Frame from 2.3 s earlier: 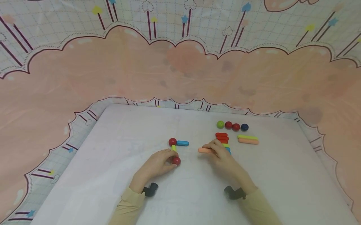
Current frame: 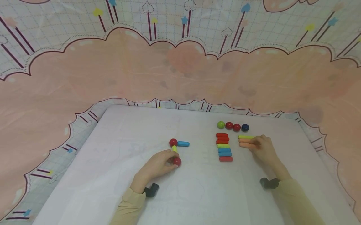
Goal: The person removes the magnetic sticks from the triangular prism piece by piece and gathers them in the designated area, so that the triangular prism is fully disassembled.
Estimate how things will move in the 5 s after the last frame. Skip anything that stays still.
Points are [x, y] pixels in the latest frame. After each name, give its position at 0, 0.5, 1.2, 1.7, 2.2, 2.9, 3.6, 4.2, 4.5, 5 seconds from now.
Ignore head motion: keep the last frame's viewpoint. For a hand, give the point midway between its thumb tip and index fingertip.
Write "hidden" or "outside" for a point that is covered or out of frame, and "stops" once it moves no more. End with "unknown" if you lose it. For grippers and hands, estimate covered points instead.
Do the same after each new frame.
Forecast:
short blue magnetic stick: [183, 144] [183, 144] [189, 149] [190, 150] [190, 150] [190, 150] [191, 151] [202, 149] [213, 148] [226, 160]
short yellow magnetic stick: [175, 149] [175, 149] [179, 153] [179, 155] stops
red magnetic ball: [173, 142] [173, 142] [180, 145] stops
red magnetic ball: [177, 161] [177, 161] [177, 165] [177, 166] [177, 166] [175, 167] [176, 167] [180, 168] stops
left hand: [174, 163] [174, 163] [174, 166] [173, 163] [173, 144] [178, 144] stops
right hand: [245, 145] [247, 144] [236, 138] [203, 143] [185, 147] [180, 149] [182, 150] [196, 148] [207, 147] [222, 159]

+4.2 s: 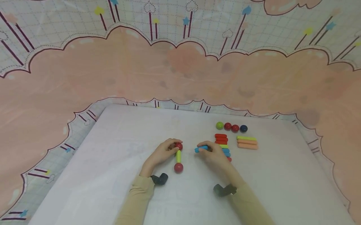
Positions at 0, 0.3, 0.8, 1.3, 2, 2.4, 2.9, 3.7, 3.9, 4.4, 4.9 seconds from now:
short blue magnetic stick: [201, 149] [212, 148] [225, 160] [225, 164] stops
red magnetic ball: [179, 146] [178, 146] [179, 146] [178, 146] [176, 150] [174, 148] [173, 150] stops
red magnetic ball: [179, 168] [178, 168] [179, 168] [179, 168] [181, 172] [188, 165] [193, 153] stops
left hand: [177, 146] [177, 146] [176, 146] [176, 147] [175, 149] [173, 148] [173, 151] [178, 153] stops
right hand: [195, 148] [206, 147] [221, 159] [225, 163] [228, 164] [224, 155] [192, 153] [185, 153] stops

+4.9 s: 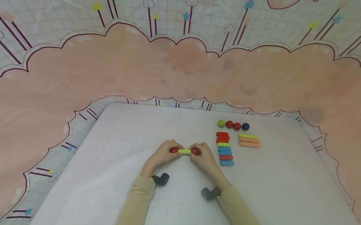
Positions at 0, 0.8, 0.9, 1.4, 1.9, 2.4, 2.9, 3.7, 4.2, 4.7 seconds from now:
red magnetic ball: [195, 151] [199, 149] [201, 149] [218, 142] [239, 135] [254, 126] [257, 127] [254, 129] stops
right hand: [186, 152] [191, 149] [194, 148] [211, 141] [233, 132] [248, 125] [251, 125] [249, 128] [252, 127] [258, 123]

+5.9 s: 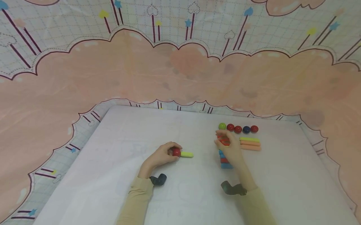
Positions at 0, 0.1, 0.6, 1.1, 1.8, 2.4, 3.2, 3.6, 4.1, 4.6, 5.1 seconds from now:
short yellow magnetic stick: [187, 154] [187, 154] [187, 154] [189, 155] [189, 154] [189, 156] [192, 156] [200, 158] [223, 165] [231, 171] [230, 172]
red magnetic ball: [177, 152] [176, 152] [179, 152] [179, 153] [179, 153] [179, 154] [180, 157] [181, 155] [190, 144] [202, 132] [211, 127]
left hand: [176, 154] [176, 153] [176, 153] [177, 153] [177, 154] [176, 155] [177, 157] [178, 156] [188, 145] [200, 132] [208, 127]
right hand: [212, 135] [206, 138] [185, 149] [181, 153] [180, 154] [181, 155] [183, 157] [191, 158] [218, 164] [229, 169] [230, 170]

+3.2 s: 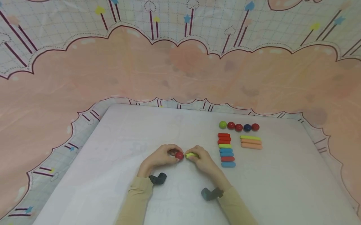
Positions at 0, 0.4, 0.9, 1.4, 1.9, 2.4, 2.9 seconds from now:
short yellow magnetic stick: [192, 155] [200, 157] [223, 164] [232, 170] stops
red magnetic ball: [179, 156] [181, 154] [190, 143] [203, 130] [211, 126] [214, 125] [214, 124]
left hand: [177, 156] [178, 154] [188, 144] [200, 131] [208, 126] [212, 124] [211, 123]
right hand: [183, 155] [191, 157] [218, 163] [229, 168] stops

